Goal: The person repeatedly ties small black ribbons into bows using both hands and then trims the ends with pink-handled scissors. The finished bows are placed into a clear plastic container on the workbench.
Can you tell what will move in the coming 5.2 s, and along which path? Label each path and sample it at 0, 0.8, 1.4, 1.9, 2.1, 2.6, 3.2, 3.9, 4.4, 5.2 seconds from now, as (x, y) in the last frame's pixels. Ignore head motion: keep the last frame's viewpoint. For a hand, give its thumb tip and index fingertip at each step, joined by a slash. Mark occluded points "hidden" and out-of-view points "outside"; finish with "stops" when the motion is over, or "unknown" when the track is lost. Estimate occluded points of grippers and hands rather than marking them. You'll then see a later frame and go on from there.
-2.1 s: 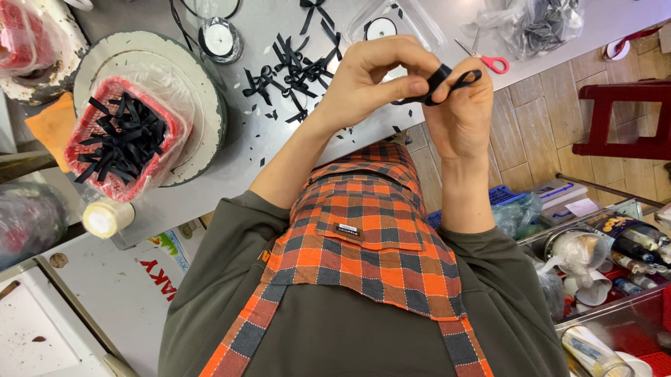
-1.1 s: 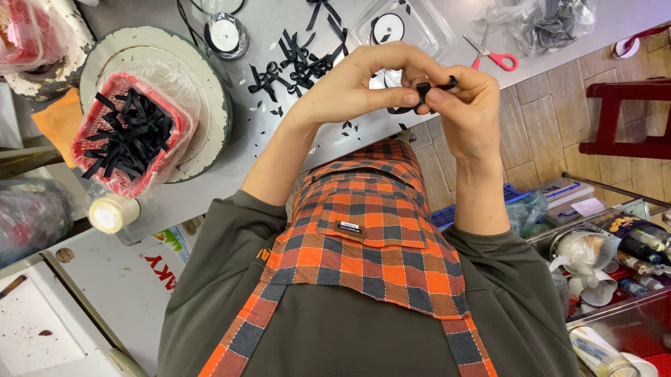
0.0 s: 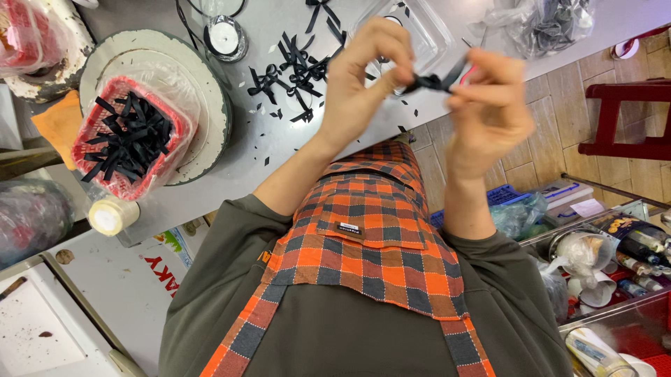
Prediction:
black ribbon bow: (430, 82) (435, 93) (437, 84) (465, 83) (464, 85) (442, 93) (436, 85) (436, 88) (445, 89) (444, 102)
left hand: (414, 77)/(406, 72) (429, 109)/(417, 57) (431, 94)/(416, 51) (438, 109)/(451, 50) (438, 100)/(459, 68) (421, 86)/(439, 68) (416, 69)/(430, 51) (421, 82)/(420, 69) (430, 96)/(412, 49) (413, 107)/(419, 70)
right hand: (450, 95)/(464, 87) (492, 86)/(507, 80) (439, 91)/(450, 82) (467, 86)/(475, 81) (457, 91)/(470, 85) (431, 92)/(450, 90) (456, 86)/(463, 73) (475, 76)/(476, 62) (486, 82)/(496, 75) (470, 88)/(479, 89)

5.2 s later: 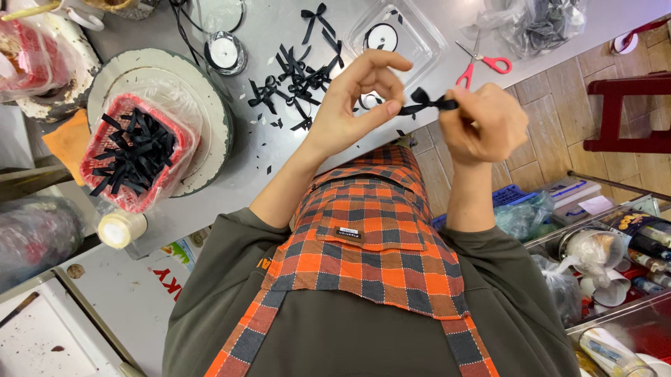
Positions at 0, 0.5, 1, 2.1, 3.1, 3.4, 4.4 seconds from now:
black ribbon bow: (430, 103) (423, 102) (422, 97) (412, 116) (426, 91) (437, 88) (429, 50)
pink-handled scissors: (476, 57) (476, 57) (476, 57) (476, 57) (476, 57) (476, 57) (474, 81)
left hand: (399, 109)/(402, 72) (405, 96)/(412, 80) (400, 88)/(392, 92) (396, 104)/(392, 67) (400, 81)/(410, 52) (411, 108)/(413, 62) (412, 96)/(424, 68)
right hand: (455, 88)/(463, 88) (437, 87)/(449, 90) (444, 95)/(460, 133) (426, 125)/(431, 101) (433, 102)/(442, 95) (444, 92)/(454, 85) (470, 95)/(481, 79)

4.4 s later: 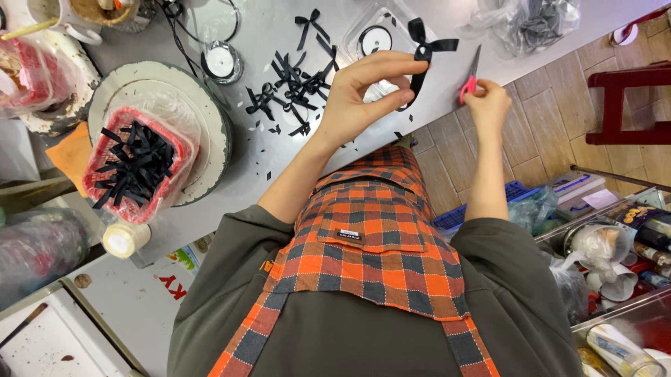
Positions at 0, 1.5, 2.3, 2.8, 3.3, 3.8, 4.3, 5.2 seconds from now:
black ribbon bow: (424, 50) (411, 56) (319, 71) hidden hidden hidden hidden hidden
black ribbon bow: hidden hidden (355, 90) (364, 93) (403, 87) (419, 85) (418, 95) (422, 99)
pink-handled scissors: (471, 79) (416, 123) (479, 59) (455, 53) stops
left hand: (408, 95)/(419, 68) (393, 118)/(408, 71) (320, 99)/(311, 68) (365, 82)/(356, 44) (379, 92)/(377, 95) (385, 90)/(383, 94) (395, 93)/(405, 86) (410, 113)/(421, 95)
right hand: (467, 93)/(478, 76) (422, 163)/(412, 125) (469, 79)/(491, 64) (365, 103)/(370, 91) (461, 51)/(470, 35) (461, 80)/(448, 85) (455, 98)/(449, 96) (429, 92)/(423, 92)

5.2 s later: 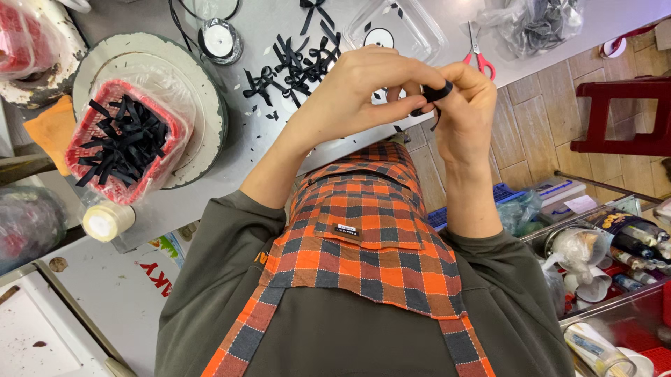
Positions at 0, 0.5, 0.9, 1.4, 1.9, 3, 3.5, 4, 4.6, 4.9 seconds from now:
black ribbon bow: (434, 94) (430, 92) (433, 109) (447, 101) (439, 98) (434, 86) (427, 90) (417, 93) (426, 99) (421, 87)
left hand: (424, 106)/(438, 88) (419, 105)/(436, 78) (424, 95)/(410, 66) (431, 103)/(417, 76) (424, 94)/(429, 84) (425, 102)/(416, 63) (401, 71)/(414, 49) (405, 80)/(423, 55) (414, 84)/(418, 70) (408, 70)/(408, 49)
right hand: (441, 88)/(434, 87) (434, 98)/(431, 87) (463, 106)/(446, 106) (449, 101)/(471, 102) (443, 99)/(462, 97) (431, 91)/(439, 75) (427, 91)/(440, 88) (420, 95)/(424, 93) (427, 99)/(437, 92) (438, 98)/(443, 87)

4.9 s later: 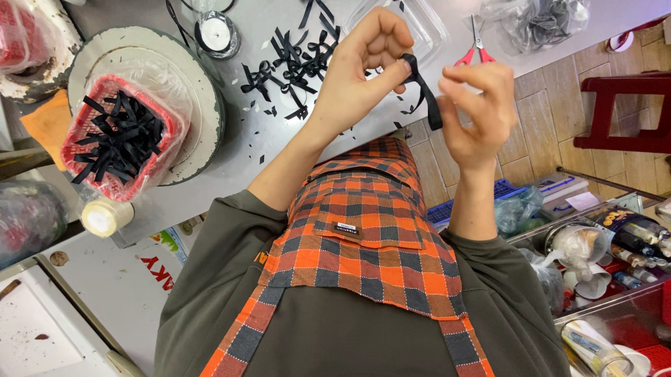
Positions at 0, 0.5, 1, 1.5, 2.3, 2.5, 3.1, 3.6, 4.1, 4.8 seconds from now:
black ribbon bow: (420, 84) (415, 85) (427, 85) (429, 101) (429, 97) (425, 96) (431, 102) (445, 90) (470, 99) (434, 99)
left hand: (407, 67)/(406, 45) (403, 61)/(400, 42) (408, 79)/(418, 57) (414, 95)/(427, 77) (414, 87)/(430, 66) (417, 80)/(424, 63) (416, 89)/(426, 75) (428, 104)/(411, 56) (420, 116)/(410, 59) (409, 105)/(427, 79)
right hand: (438, 94)/(442, 84) (428, 110)/(419, 108) (448, 98)/(460, 95) (452, 76)/(440, 78) (452, 78)/(442, 78) (457, 74)/(441, 76) (456, 72)/(432, 70) (490, 67)/(503, 81) (504, 77)/(518, 95) (454, 81)/(469, 81)

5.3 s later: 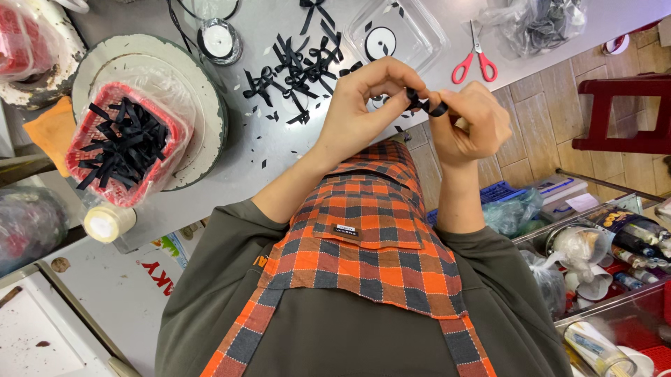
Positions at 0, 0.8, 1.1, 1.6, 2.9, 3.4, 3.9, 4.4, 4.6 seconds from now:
black ribbon bow: (424, 104) (430, 96) (430, 92) (429, 90) (434, 97) (430, 90) (418, 96) (441, 76) (439, 76)
left hand: (405, 97)/(420, 83) (414, 89)/(424, 68) (417, 85)/(423, 70) (409, 78)/(398, 72) (415, 93)/(429, 78) (409, 77)/(399, 76) (401, 79)/(397, 50) (419, 99)/(415, 61) (417, 103)/(412, 65)
right hand: (429, 89)/(448, 93) (438, 81)/(452, 82) (437, 84)/(452, 84) (455, 84)/(479, 104) (458, 88)/(472, 114) (455, 94)/(469, 131) (444, 120)/(452, 81) (435, 80)/(443, 75) (433, 79)/(444, 75)

